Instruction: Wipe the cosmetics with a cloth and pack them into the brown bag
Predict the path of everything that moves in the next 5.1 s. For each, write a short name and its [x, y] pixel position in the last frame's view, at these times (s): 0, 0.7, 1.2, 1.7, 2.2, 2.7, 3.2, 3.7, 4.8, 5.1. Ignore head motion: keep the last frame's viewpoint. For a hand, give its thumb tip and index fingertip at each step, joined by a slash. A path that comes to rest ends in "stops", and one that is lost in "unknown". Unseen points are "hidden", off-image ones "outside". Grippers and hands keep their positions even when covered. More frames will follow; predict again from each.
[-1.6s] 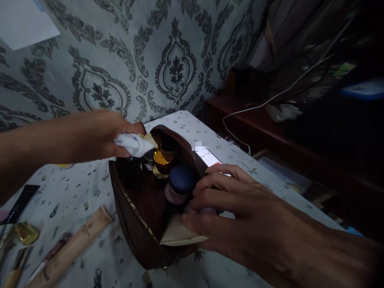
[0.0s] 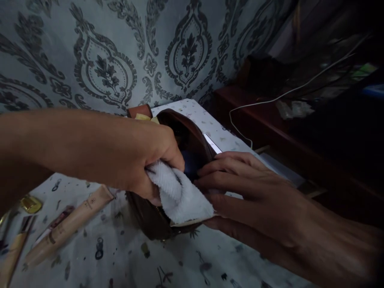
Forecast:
white cloth: [179, 194] [169, 183] [162, 174] [164, 170] [157, 176] [160, 179] [159, 179] [156, 182] [59, 156] [128, 134]
cream cosmetic tube: hidden [180, 220] [182, 201] [182, 203] [183, 200] [184, 211] [184, 214] [180, 205] [178, 202] [182, 204]
green bottle with round cap: hidden hidden hidden [159, 194] [156, 198] [159, 203] [157, 201] hidden [161, 189] [161, 189]

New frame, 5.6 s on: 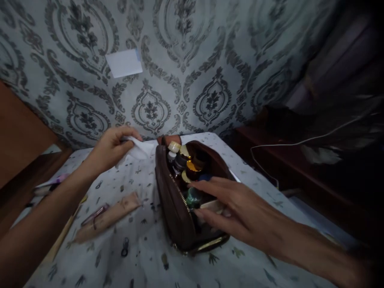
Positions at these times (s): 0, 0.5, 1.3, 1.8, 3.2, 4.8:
white cloth: [140, 149] [107, 208] [69, 217] [80, 275] [88, 275] outside
cream cosmetic tube: [211, 208] [210, 208] [207, 215] [203, 214] [212, 221] hidden
left hand: [137, 142]/[140, 142] [114, 198]/[115, 195] [68, 208]/[72, 200] [82, 268]/[97, 257] [91, 272]/[99, 246] [69, 194]/[63, 183]
right hand: [199, 210]/[190, 188] [190, 216]/[187, 188] [195, 214]/[190, 189] [187, 218]/[190, 186] [199, 231]/[194, 195] unknown

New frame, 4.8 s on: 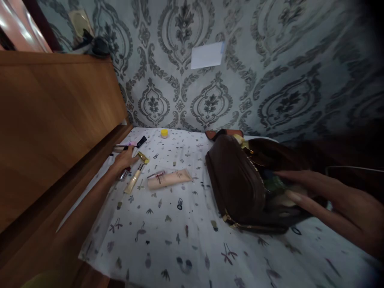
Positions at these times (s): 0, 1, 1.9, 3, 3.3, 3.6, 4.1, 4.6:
white cloth: [110, 162] [110, 162] [110, 162] [110, 162] [104, 174] [111, 172] [174, 201] [183, 225]
silver bottle with red band: [126, 168] [164, 187] [153, 197] [175, 213] [181, 208] [183, 208] [178, 231] [185, 206]
cream cosmetic tube: hidden [301, 199] [285, 188] [279, 184] stops
left hand: [140, 156]/[135, 147] [177, 159]/[172, 162] [166, 168]/[161, 167] [145, 176]/[145, 170] [122, 173]/[123, 165] [118, 168]/[116, 173] [168, 193]/[172, 188] [175, 201]/[177, 198]

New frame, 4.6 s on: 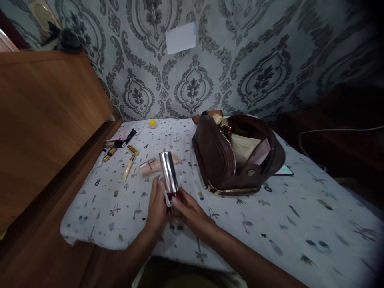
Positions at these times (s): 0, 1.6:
left hand: [161, 178]/[165, 177] [165, 191]/[166, 181]
right hand: [172, 197]/[167, 195] [172, 198]/[173, 188]

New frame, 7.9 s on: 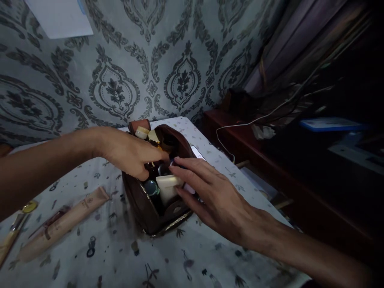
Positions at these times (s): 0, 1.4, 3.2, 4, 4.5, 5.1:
cream cosmetic tube: [169, 187] [175, 186] [169, 195] stops
left hand: [144, 174]/[163, 168] [160, 183]/[169, 163] unknown
right hand: [179, 188]/[168, 170] [192, 195]/[174, 169] [165, 205]/[162, 179] [170, 198]/[158, 180] [164, 198]/[153, 188] [163, 200]/[151, 187]

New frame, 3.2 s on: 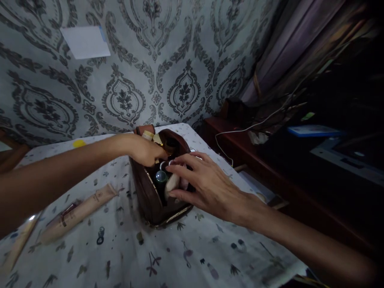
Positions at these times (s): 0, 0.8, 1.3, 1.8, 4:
right hand: [169, 193]/[166, 172] [173, 187]/[163, 173] [168, 186]/[159, 178] [167, 189]/[157, 178] [168, 187]/[161, 178]

